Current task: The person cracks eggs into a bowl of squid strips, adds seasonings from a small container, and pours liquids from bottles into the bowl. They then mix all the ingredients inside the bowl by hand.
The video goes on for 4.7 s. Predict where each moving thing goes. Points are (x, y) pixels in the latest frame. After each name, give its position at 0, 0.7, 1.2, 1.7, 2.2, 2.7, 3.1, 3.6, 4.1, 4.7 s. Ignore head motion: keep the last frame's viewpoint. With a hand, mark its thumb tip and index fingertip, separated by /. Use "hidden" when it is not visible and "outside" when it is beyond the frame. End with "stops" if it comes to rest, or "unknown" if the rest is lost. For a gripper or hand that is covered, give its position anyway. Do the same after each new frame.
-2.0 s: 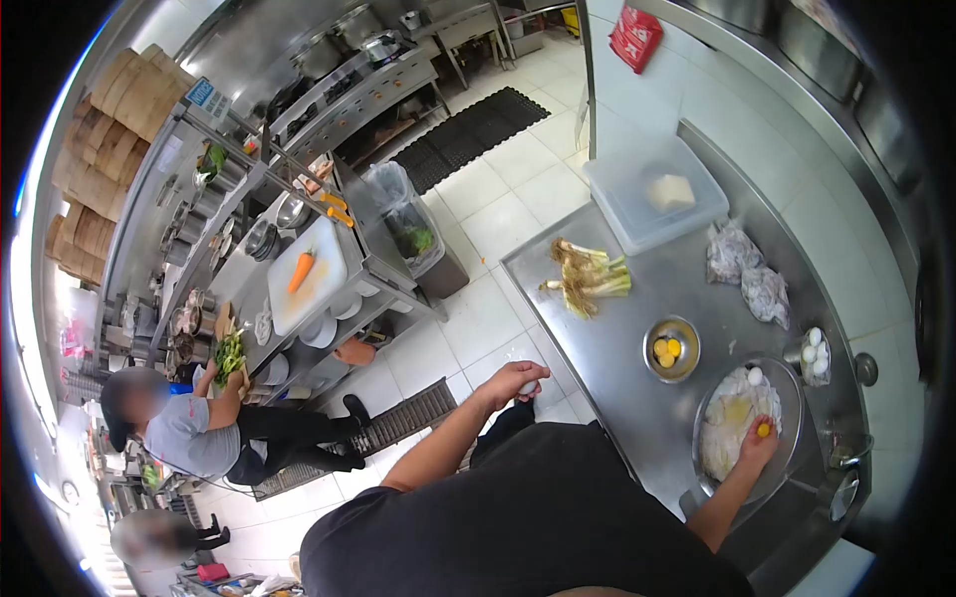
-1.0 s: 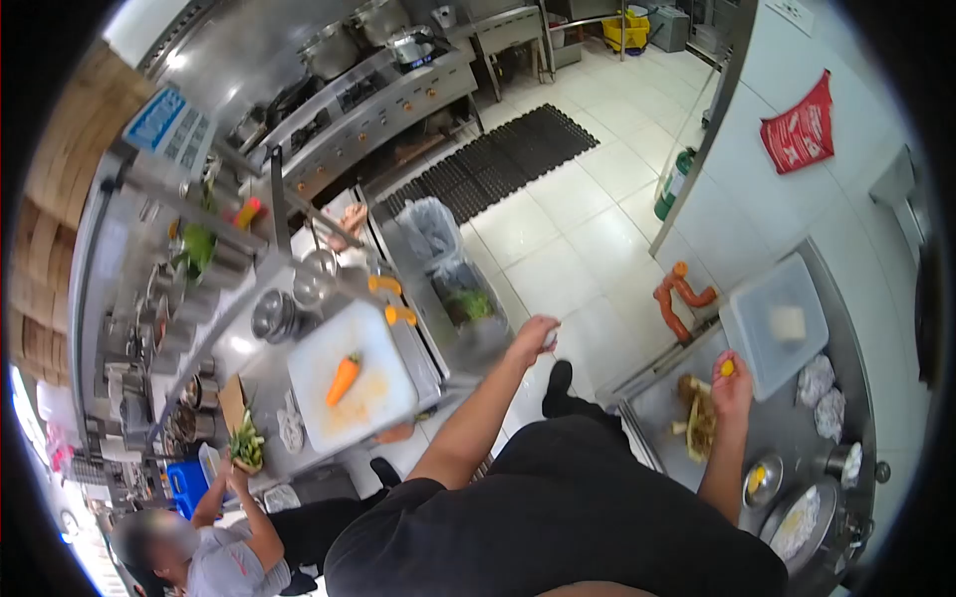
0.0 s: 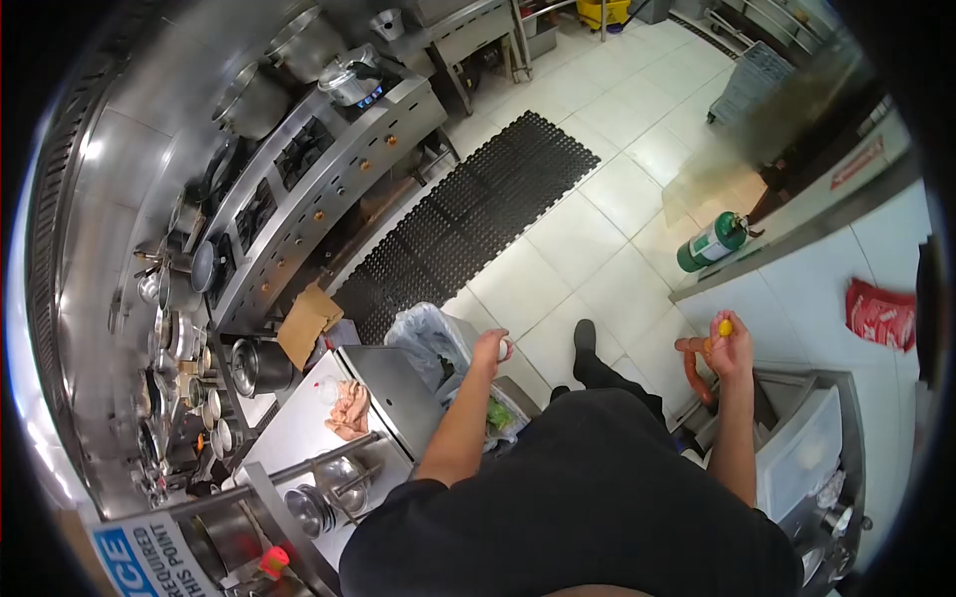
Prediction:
egg yolk: (724, 327) (629, 172) (583, 214) (587, 207) stops
white eggshell half: (502, 349) (414, 210) (377, 175) (374, 173) (374, 173) (374, 175) (375, 175) hidden hidden hidden
left hand: (506, 329)/(506, 329) (407, 191)/(415, 202) (366, 160)/(376, 169) (364, 160)/(369, 166) (365, 160)/(368, 166) (367, 160)/(371, 167) (370, 160)/(370, 169) (374, 158)/(371, 167) (375, 158)/(369, 169) (374, 159)/(363, 170)
right hand: (733, 309)/(727, 310) (634, 163)/(629, 164) (590, 207)/(584, 208) (592, 200)/(588, 202) stops

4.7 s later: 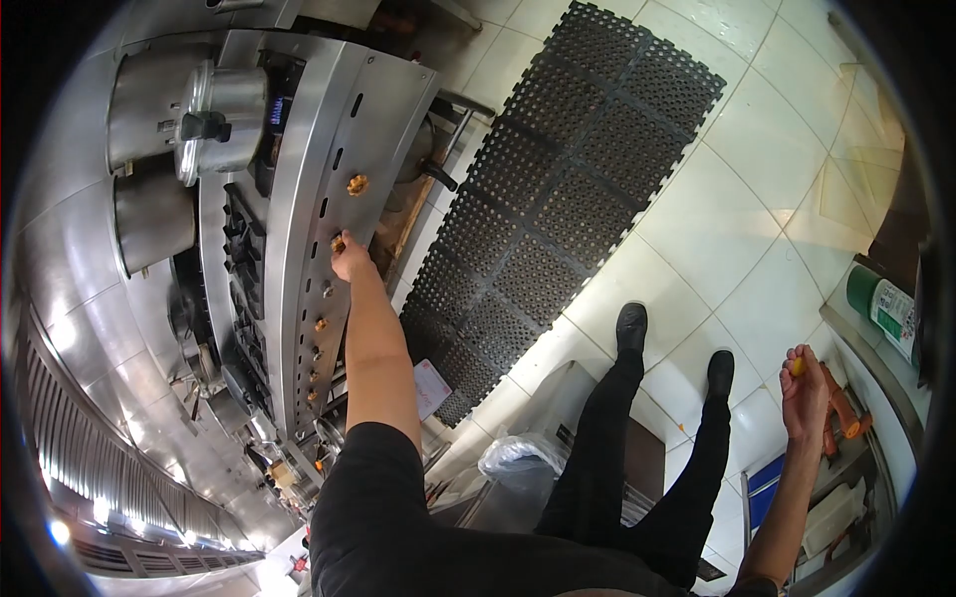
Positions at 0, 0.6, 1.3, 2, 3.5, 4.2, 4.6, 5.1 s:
egg yolk: (796, 366) (797, 374) outside outside hidden hidden hidden hidden
left hand: (345, 230)/(340, 248) (355, 235)/(357, 253) (664, 469)/(647, 467) (775, 565)/(774, 553) outside unknown
right hand: (810, 348)/(800, 349) (810, 357)/(801, 358) outside outside unknown

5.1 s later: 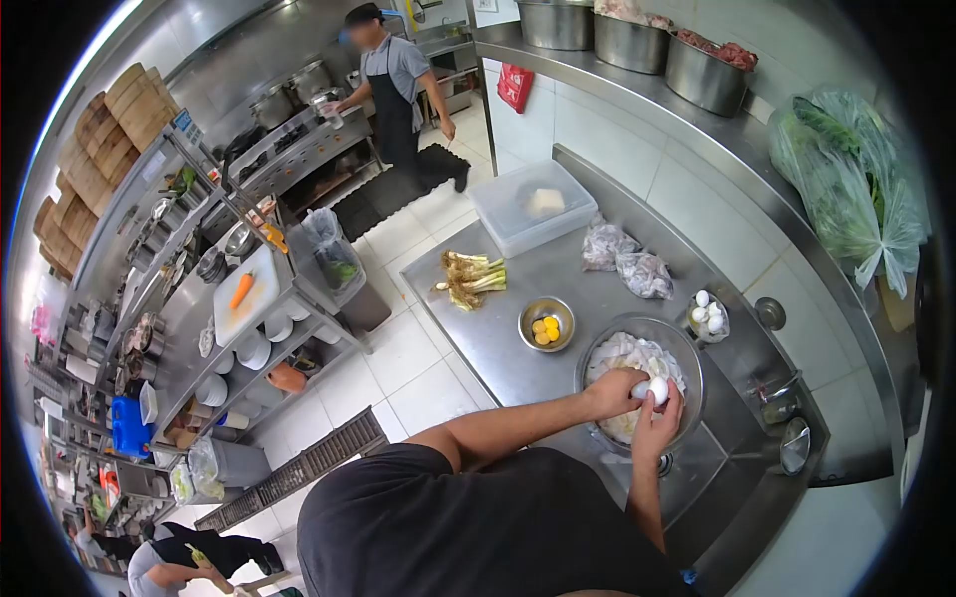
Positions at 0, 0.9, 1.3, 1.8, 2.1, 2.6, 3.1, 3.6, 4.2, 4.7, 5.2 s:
white eggshell half: (641, 390) (626, 373) (621, 370) hidden hidden hidden hidden hidden hidden hidden hidden
white egg: (659, 390) (642, 379) (637, 376) (634, 386) (635, 386) (644, 386) (645, 389) (643, 386) (651, 385) (658, 380) (661, 392)
left hand: (640, 403)/(648, 377) (633, 389)/(644, 368) (634, 388)/(635, 370) (630, 395)/(628, 385) (632, 393)/(631, 382) (643, 391)/(638, 382) (645, 392)/(637, 383) (644, 384)/(638, 377) (648, 386)/(649, 376) (659, 357)/(675, 344) (715, 321)/(729, 306)
right hand: (653, 394)/(670, 380) (656, 377)/(648, 374) (644, 383)/(643, 372) (634, 396)/(634, 383) (639, 393)/(638, 383) (640, 393)/(646, 384) (642, 395)/(647, 386) (647, 393)/(645, 384) (660, 391)/(653, 380) (668, 383)/(660, 374) (672, 394)/(664, 384)

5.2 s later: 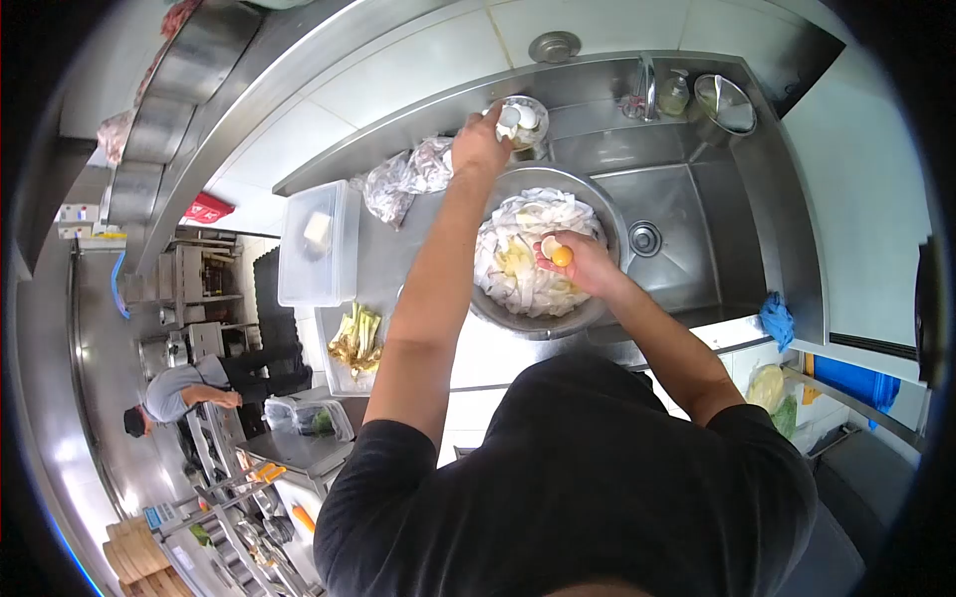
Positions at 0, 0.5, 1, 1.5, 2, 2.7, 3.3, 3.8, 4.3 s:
white egg: (550, 246) (535, 229) (507, 235) (462, 243) (442, 272) (440, 247) (508, 123) hidden hidden
egg yolk: (562, 255) (546, 238) (536, 248) (537, 238) (535, 226) (530, 222) (556, 240) (531, 245) (413, 307)
white egg: hidden hidden hidden hidden hidden hidden hidden (419, 177) (379, 358)
left hand: (508, 137)/(501, 108) (533, 227)/(517, 222) (509, 235)/(503, 228) (472, 237)/(463, 233) (451, 263)/(443, 261) (452, 243)/(443, 240) (513, 123)/(497, 124) (437, 168)/(426, 174) (385, 356)/(378, 349)
right hand: (559, 236)/(544, 237) (545, 212)/(528, 219) (534, 225)/(522, 232) (531, 217)/(520, 223) (526, 212)/(519, 218) (517, 207)/(514, 211) (555, 220)/(547, 227) (533, 224)/(522, 232) (411, 287)/(412, 288)

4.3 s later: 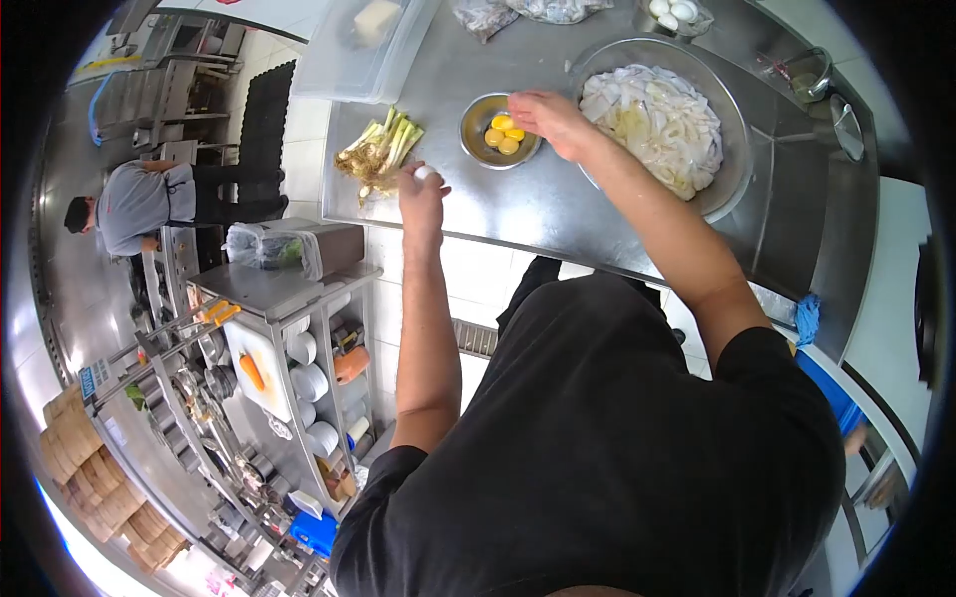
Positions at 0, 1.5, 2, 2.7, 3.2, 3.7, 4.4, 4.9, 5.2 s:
white egg: (424, 175) (768, 158) (769, 158) (738, 135) (698, 126) (688, 121) (682, 114) (666, 117) (702, 120)
left hand: (435, 174)/(424, 164) (620, 173)/(614, 145) (637, 169)/(634, 143) (732, 162)/(730, 121) (701, 146)/(705, 113) (698, 142)/(706, 113) (691, 135)/(696, 108) (676, 135)/(678, 105) (660, 125)/(665, 99)
right hand: (514, 96)/(507, 100) (765, 151)/(769, 148) (768, 146)/(771, 154) (762, 120)/(733, 133) (707, 132)/(697, 116) (700, 126)/(687, 111) (695, 120)/(684, 106) (683, 121)/(668, 110) (694, 123)/(691, 107)

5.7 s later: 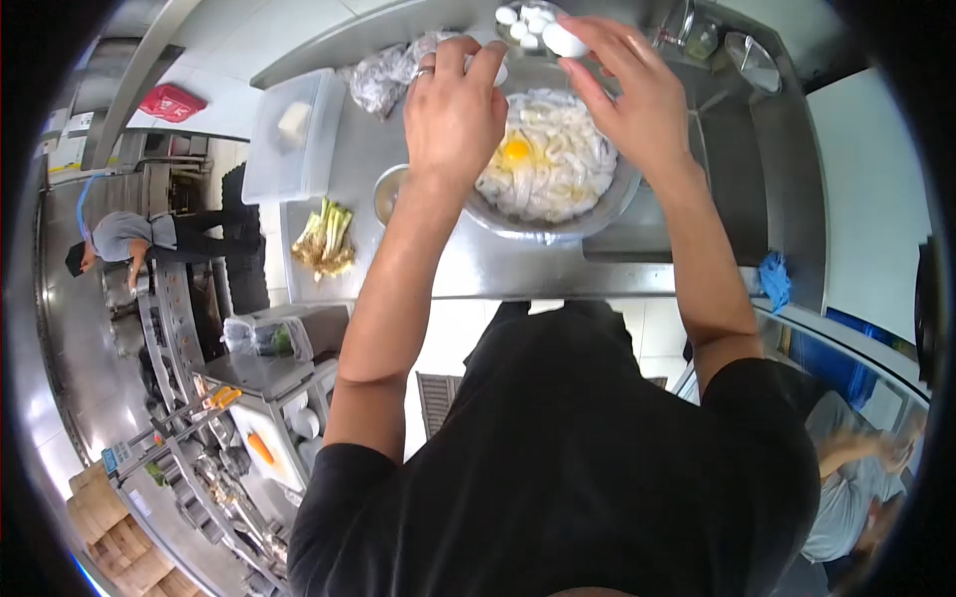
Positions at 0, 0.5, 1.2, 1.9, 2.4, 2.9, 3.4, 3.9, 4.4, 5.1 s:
white egg: (563, 40) (531, 13) hidden hidden hidden hidden hidden hidden hidden hidden
egg yolk: (517, 149) (517, 149) (517, 149) (517, 149) (512, 146) (507, 141) (514, 150) (523, 125) (504, 98) (408, 114)
left hand: (493, 95)/(502, 56) (524, 26)/(508, 7) (519, 41)/(512, 16) (385, 247)/(376, 225) (367, 245)/(356, 223) (378, 250)/(368, 226) (382, 255)/(372, 229) (379, 271)/(365, 249) (403, 306)/(392, 290) (391, 226)/(395, 236)
right hand: (566, 61)/(560, 18) (541, 23)/(553, 11) (530, 34)/(536, 2) (530, 134)/(529, 148) (530, 129)/(521, 150) (518, 126)/(507, 136) (507, 135)/(504, 138) (503, 136)/(507, 137) (483, 118)/(490, 120) (386, 127)/(390, 128)

